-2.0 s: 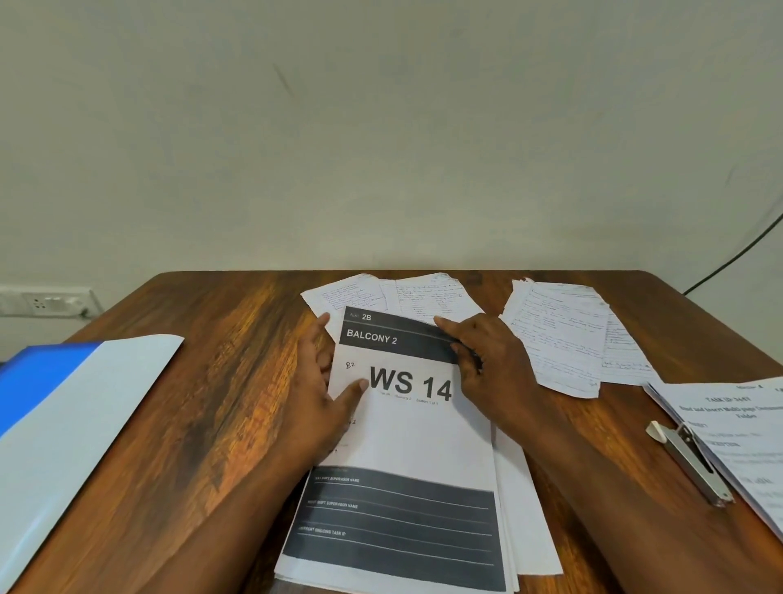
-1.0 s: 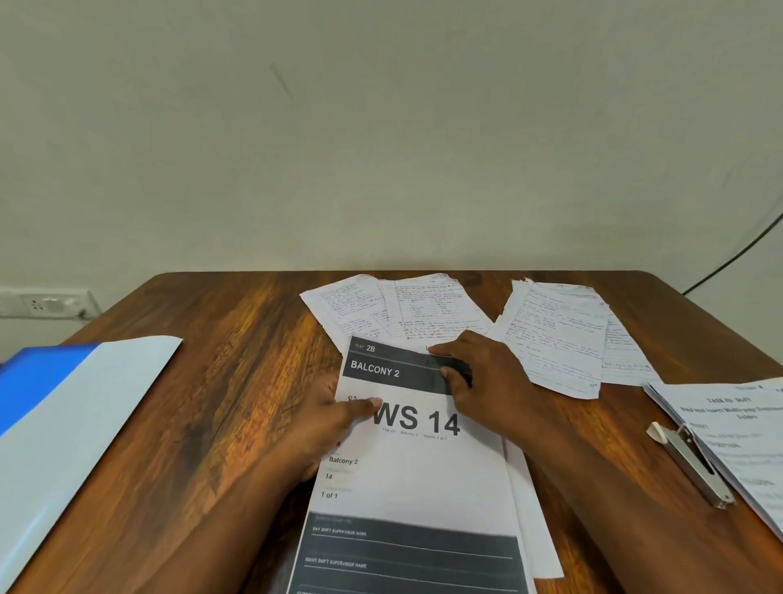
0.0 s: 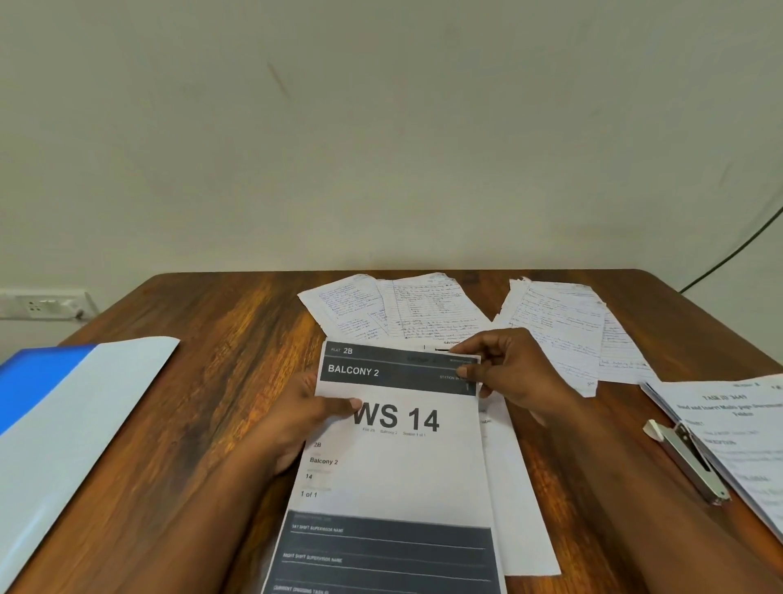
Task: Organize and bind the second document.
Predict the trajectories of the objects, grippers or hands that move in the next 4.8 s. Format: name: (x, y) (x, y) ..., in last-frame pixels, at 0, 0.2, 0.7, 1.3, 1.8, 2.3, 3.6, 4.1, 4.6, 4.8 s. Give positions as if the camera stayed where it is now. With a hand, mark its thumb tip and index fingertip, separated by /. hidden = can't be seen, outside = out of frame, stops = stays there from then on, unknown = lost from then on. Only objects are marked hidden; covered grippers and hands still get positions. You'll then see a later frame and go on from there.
paper stack with WS 14 cover: (395, 469) (380, 472) (327, 463) (324, 463) (322, 463) (322, 463) (383, 442) (386, 440) (383, 435) (382, 433)
printed sheet titled Napkins: (511, 484) (511, 484) (511, 484) (464, 445) (464, 419) (464, 415) (406, 313) (395, 307) (407, 302) hidden
left hand: (357, 407)/(363, 387) (350, 397)/(354, 383) (304, 385)/(303, 373) (307, 390)/(304, 369) (304, 397)/(303, 373) (307, 391)/(303, 376) (343, 377)/(341, 357) (345, 372)/(347, 356) (344, 367)/(340, 351) (341, 366)/(335, 352)
right hand: (458, 370)/(453, 350) (449, 371)/(445, 352) (483, 371)/(496, 346) (451, 385)/(456, 356) (461, 359)/(475, 324) (465, 354)/(476, 328) (455, 338)/(449, 333) (467, 342)/(449, 343) (433, 353)/(432, 340) (431, 357)/(432, 344)

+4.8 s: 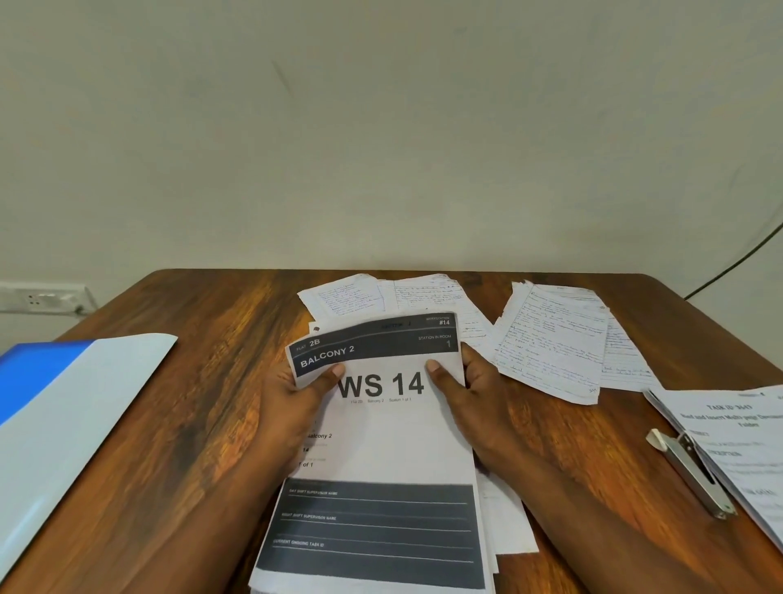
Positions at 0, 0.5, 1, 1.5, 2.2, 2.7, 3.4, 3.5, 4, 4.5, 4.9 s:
paper stack with WS 14 cover: (380, 438) (383, 432) (395, 430) (390, 417) (336, 419) (327, 418) (328, 417) (329, 417) (355, 424) (376, 419) (383, 422)
sheet with furniture assembly diagrams: (508, 517) (508, 517) (508, 517) (508, 517) (508, 517) (439, 441) (441, 430) (442, 426) (465, 424) (484, 428) (490, 482)
left hand: (340, 369)/(334, 354) (341, 366)/(310, 342) (363, 399)/(365, 377) (355, 394)/(351, 371) (290, 365)/(296, 365) (283, 366)/(288, 363) (284, 364)/(289, 361) (285, 364)/(291, 360) (311, 363)/(315, 358) (324, 368)/(329, 360) (329, 370)/(335, 359)
right hand: (432, 361)/(433, 349) (434, 360)/(435, 339) (444, 356)/(442, 337) (428, 372)/(433, 345) (445, 365)/(466, 357) (455, 393)/(478, 365) (479, 380)/(488, 381) (477, 372)/(485, 373) (468, 362)/(461, 359) (463, 354)/(462, 349) (463, 346)/(449, 347)

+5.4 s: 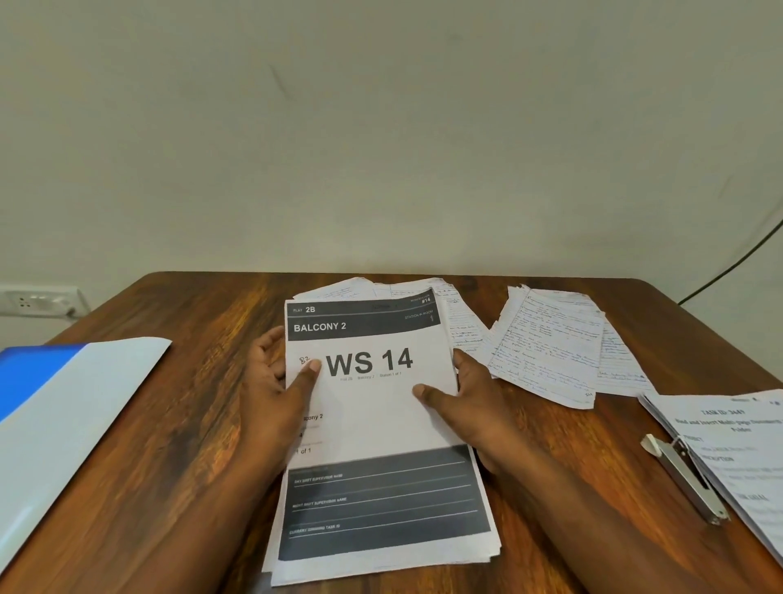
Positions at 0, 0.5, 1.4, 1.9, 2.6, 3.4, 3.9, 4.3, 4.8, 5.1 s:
paper stack with WS 14 cover: (373, 415) (390, 368) (383, 323) (383, 313) (340, 320) (345, 326) (329, 322) (326, 320) (319, 317) (326, 316)
left hand: (321, 365)/(291, 335) (355, 386)/(353, 360) (347, 372)/(341, 352) (347, 378)/(345, 357) (331, 384)/(323, 362) (335, 387)/(327, 366) (326, 383)/(317, 362) stops
right hand: (413, 382)/(424, 353) (440, 336)/(463, 316) (419, 361)/(429, 361) (418, 363)/(431, 361) (444, 363)/(437, 355) (422, 377)/(433, 363) (420, 392)/(422, 352) (414, 388)/(421, 346) (438, 375)/(431, 340) (430, 378)/(432, 351)

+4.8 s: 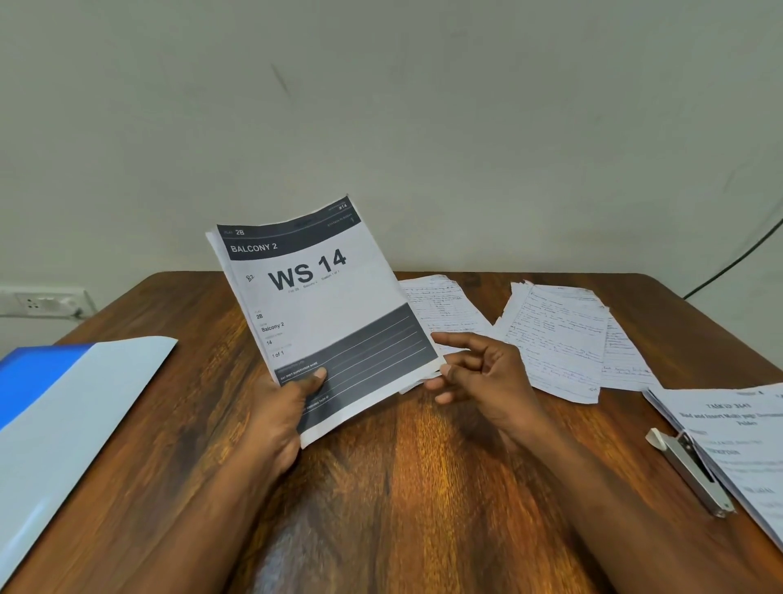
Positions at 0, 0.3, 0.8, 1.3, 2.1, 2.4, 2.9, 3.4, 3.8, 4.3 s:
paper stack with WS 14 cover: (325, 314) (332, 313) (340, 316) (356, 317) (447, 328) stops
left hand: (328, 373)/(319, 354) (332, 374)/(321, 355) (333, 377)/(324, 356) (344, 383)/(337, 361) (358, 384)/(363, 357) (371, 394)/(359, 353) (374, 389)/(356, 356) (364, 380)/(356, 351) (362, 378)/(358, 355) (351, 378)/(359, 359)
right hand: (444, 370)/(437, 336) (436, 373)/(437, 346) (442, 381)/(437, 356) (446, 390)/(437, 362) (470, 371)/(468, 357) stops

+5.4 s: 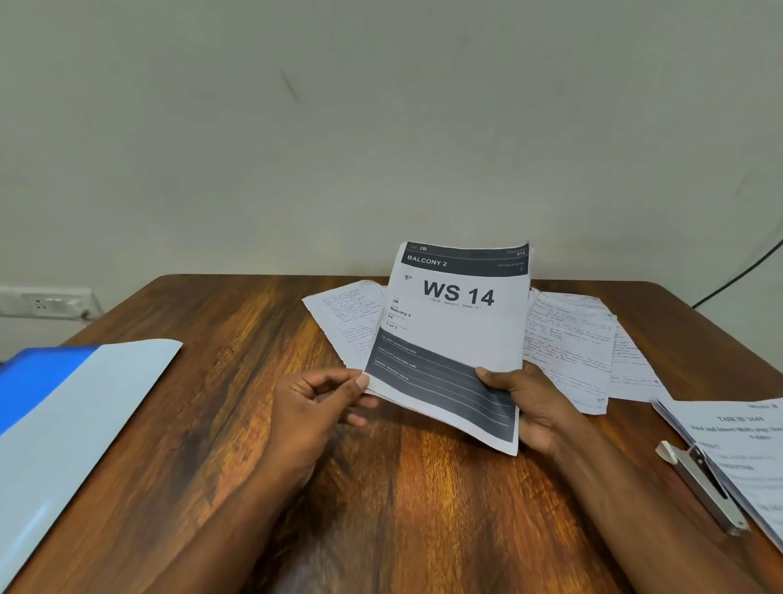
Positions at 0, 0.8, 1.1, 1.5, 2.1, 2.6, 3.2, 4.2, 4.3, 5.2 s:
paper stack with WS 14 cover: (450, 336) (412, 366) (428, 399) (417, 427) (413, 423) (419, 434) (419, 435) (414, 445) (413, 444) (421, 457)
left hand: (363, 384)/(365, 376) (356, 386)/(349, 355) (365, 405)/(364, 374) (367, 396)/(367, 375) (361, 398)/(362, 372) (366, 404)/(369, 383) (367, 406)/(371, 384) (367, 410)/(372, 392) (366, 410)/(372, 393) (385, 409)/(370, 342)
right hand: (473, 378)/(472, 361) (453, 396)/(449, 377) (468, 364)/(465, 355) (449, 374)/(454, 353) (465, 360)/(472, 339) (492, 345)/(499, 321) (500, 342)/(501, 328) (500, 358)/(502, 351) (498, 359)/(504, 356) (442, 387)/(445, 379)

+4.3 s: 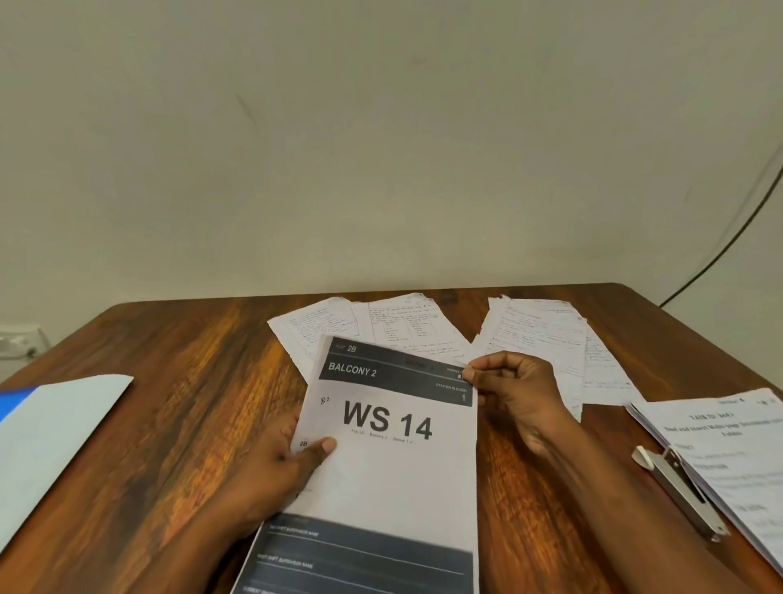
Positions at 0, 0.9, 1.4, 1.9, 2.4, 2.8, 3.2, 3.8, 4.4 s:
paper stack with WS 14 cover: (380, 475) (386, 490) (376, 539) stops
left hand: (328, 441)/(335, 422) (347, 439)/(327, 367) (359, 429)/(349, 400) (378, 437)/(377, 420) (370, 427)/(373, 424) (372, 429)/(374, 428) stops
right hand: (466, 376)/(471, 372) (405, 411)/(409, 402) (397, 416)/(403, 406) (391, 435)/(387, 419) (377, 433)/(383, 400) (378, 438)/(384, 405) (383, 423)/(388, 399) (377, 425)/(386, 404) (394, 404)/(390, 396)

